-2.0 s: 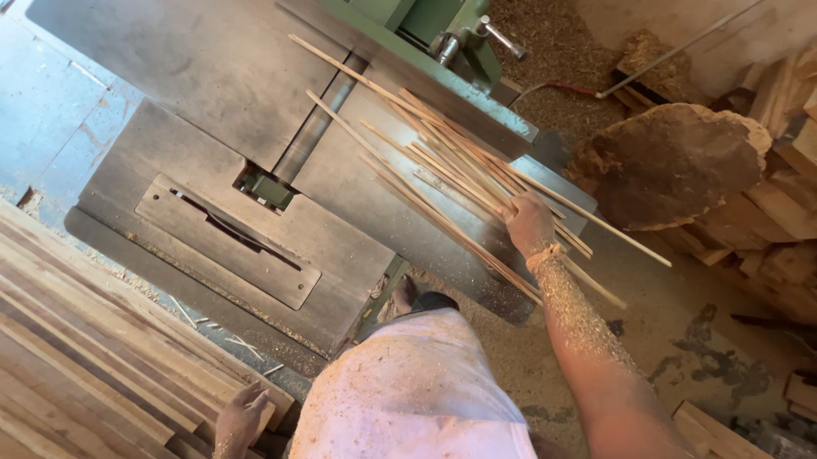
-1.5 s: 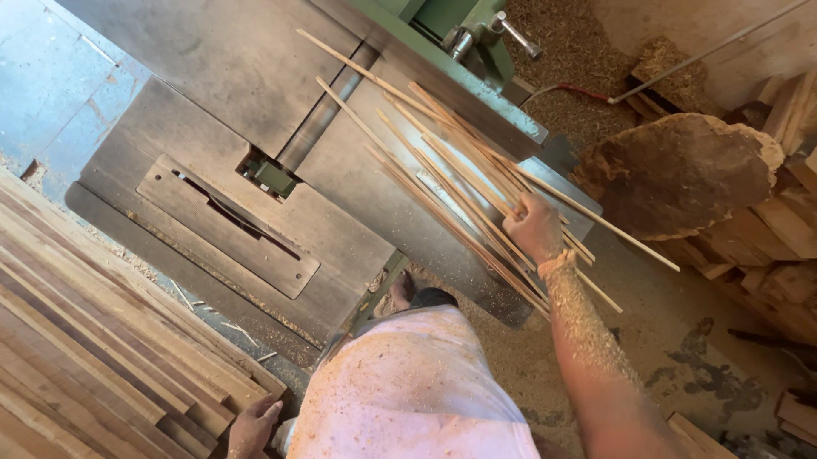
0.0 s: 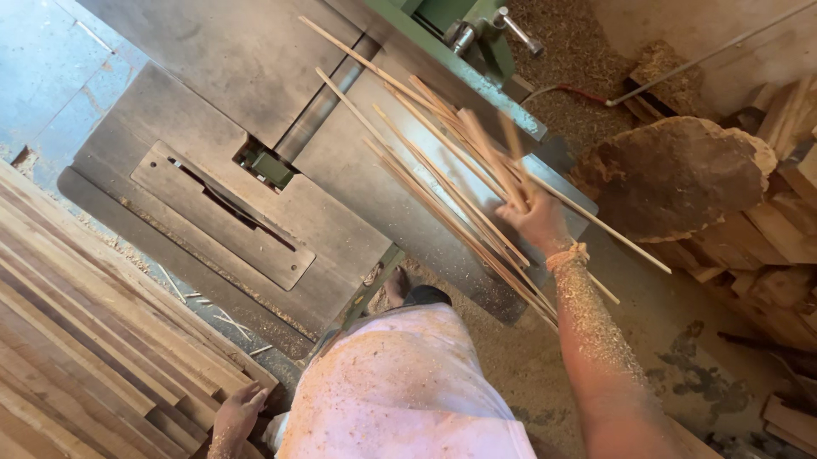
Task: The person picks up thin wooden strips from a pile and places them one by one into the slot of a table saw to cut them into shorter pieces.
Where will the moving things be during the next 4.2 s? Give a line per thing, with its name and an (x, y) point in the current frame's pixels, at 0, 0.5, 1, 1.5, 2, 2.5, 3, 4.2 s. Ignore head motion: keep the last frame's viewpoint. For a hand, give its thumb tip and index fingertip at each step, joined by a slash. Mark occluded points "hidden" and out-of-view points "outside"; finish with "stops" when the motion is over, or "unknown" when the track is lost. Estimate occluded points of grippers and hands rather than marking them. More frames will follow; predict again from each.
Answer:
bundle of short wooden strips: (521, 198) (499, 220) (546, 185) (540, 210) (533, 176) (590, 174) (522, 195) (455, 219)
long thin wooden strip: (486, 147) (486, 147) (486, 147) (432, 160) (426, 158) stops
left hand: (269, 384)/(259, 378) (268, 374)/(256, 367) (270, 375)/(258, 367) (278, 373)/(265, 366) (274, 375)/(263, 369) (284, 378)/(274, 371) (272, 378)/(262, 372) (254, 363)/(243, 353)
right hand: (508, 206)/(513, 197) (506, 226)/(508, 222) (543, 187)/(551, 179) (525, 214)/(533, 212) (530, 185)/(538, 185) (572, 199)/(575, 184) (507, 195)/(522, 185) (447, 255)/(437, 246)

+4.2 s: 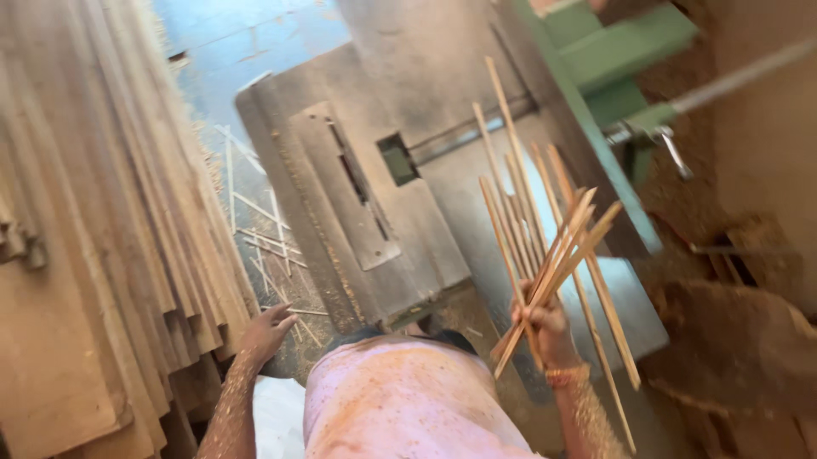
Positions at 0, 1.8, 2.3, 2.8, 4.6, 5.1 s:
bundle of short wooden strips: (546, 280) hidden hidden (516, 223) hidden hidden
left hand: (296, 317)/(288, 304) (325, 209)/(337, 214) (317, 179)/(328, 184) (326, 196)/(336, 201) (332, 212)/(340, 221) (338, 216)/(346, 221)

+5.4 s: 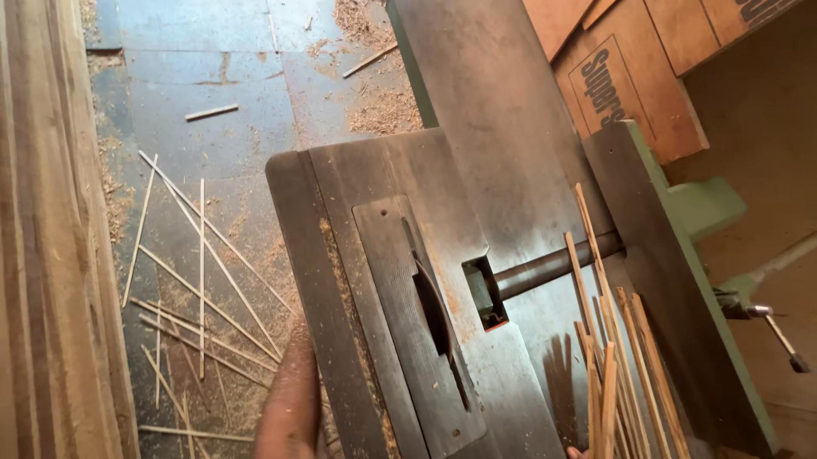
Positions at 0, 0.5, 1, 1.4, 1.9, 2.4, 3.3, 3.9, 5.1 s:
bundle of short wooden strips: hidden (693, 454) outside (712, 446) outside outside outside outside (350, 441)
left hand: (343, 313)/(351, 316) outside outside outside outside outside outside outside outside/(284, 449)

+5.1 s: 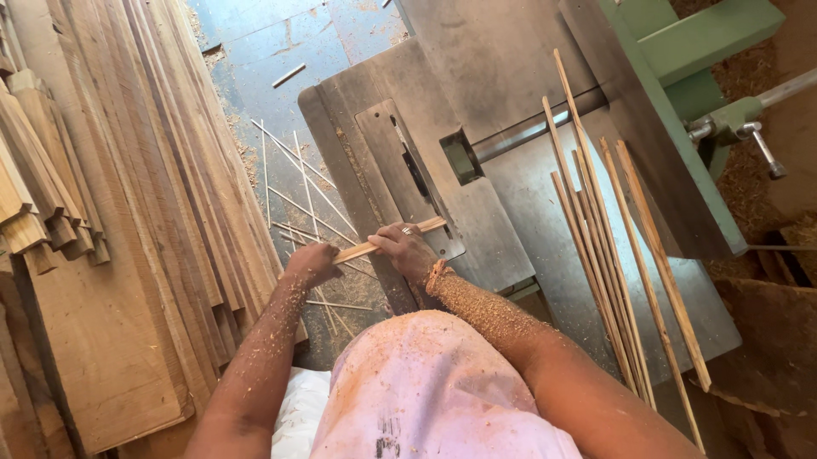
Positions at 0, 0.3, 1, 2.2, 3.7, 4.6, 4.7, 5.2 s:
bundle of short wooden strips: (366, 247) (363, 247) (363, 246) (360, 238) (398, 274) (403, 275) stops
left hand: (345, 273)/(337, 260) (345, 260)/(343, 245) (352, 264)/(345, 254) (337, 247)/(338, 249) (374, 297)/(364, 295) (386, 310)/(381, 312) stops
right hand: (383, 251)/(370, 239) (386, 247)/(369, 237) (389, 247)/(368, 234) (378, 237)/(365, 229) (489, 250)/(487, 227) (490, 247)/(486, 225) (485, 250)/(486, 226) (482, 244)/(485, 231)

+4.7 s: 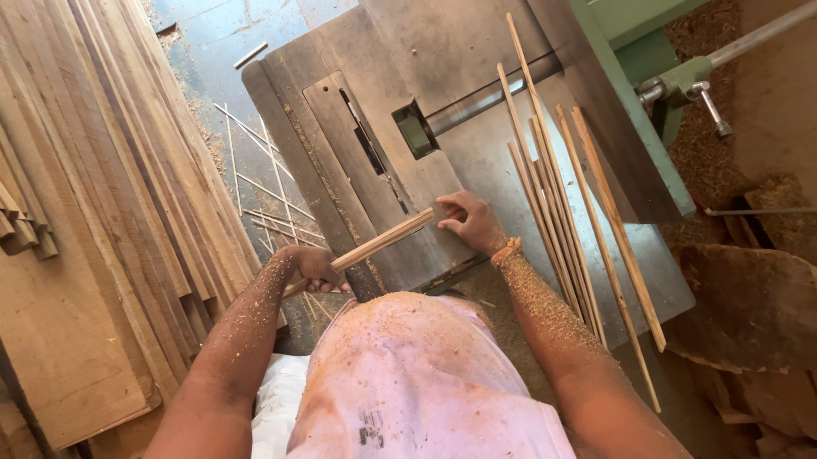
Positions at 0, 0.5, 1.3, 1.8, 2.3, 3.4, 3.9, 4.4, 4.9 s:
bundle of short wooden strips: (361, 252) (363, 251) (363, 252) (366, 251) (332, 241) (320, 224) (319, 221) (289, 230) (385, 199)
left hand: (345, 289)/(339, 292) (345, 291)/(336, 291) (350, 288)/(340, 291) (348, 287)/(337, 290) (315, 269)/(312, 268) (293, 235)/(300, 228) (295, 233)/(299, 230) (275, 238)/(268, 238) (364, 247)/(356, 244)
right hand: (440, 224)/(440, 200) (437, 219)/(439, 205) (429, 222)/(443, 204) (438, 218)/(446, 207) (354, 261)/(330, 249) (325, 226)/(314, 217) (327, 223)/(315, 215) (306, 235)/(308, 229) (364, 212)/(362, 216)

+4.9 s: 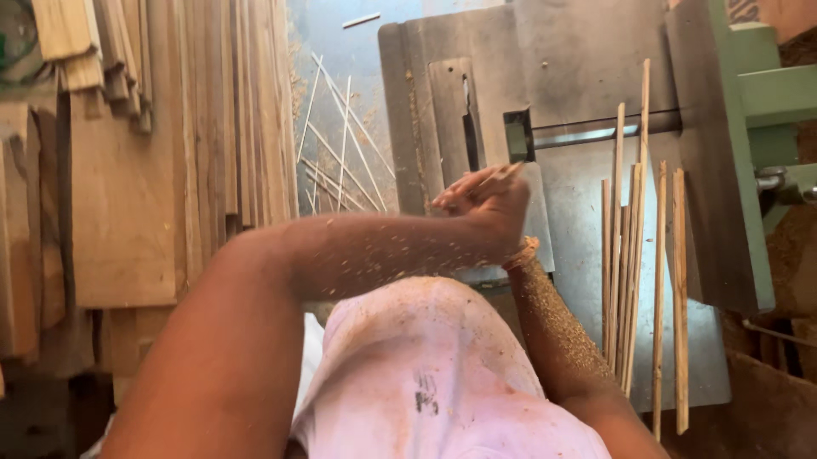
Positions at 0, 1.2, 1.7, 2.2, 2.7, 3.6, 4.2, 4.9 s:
bundle of short wooden strips: (483, 189) (387, 219) (397, 207) (395, 196) (395, 195) (395, 187) (395, 184) (393, 199)
left hand: (442, 227)/(434, 222) (378, 219)/(377, 220) (385, 208)/(387, 208) (385, 196)/(386, 197) (385, 195)/(384, 195) (385, 189)/(385, 189) (384, 187)/(384, 188) (380, 204)/(381, 206)
right hand: (461, 193)/(461, 195) (399, 225)/(394, 212) (411, 216)/(411, 200) (407, 202)/(409, 187) (406, 198)/(409, 184) (406, 190)/(408, 177) (406, 187)/(408, 174) (405, 200)/(406, 191)

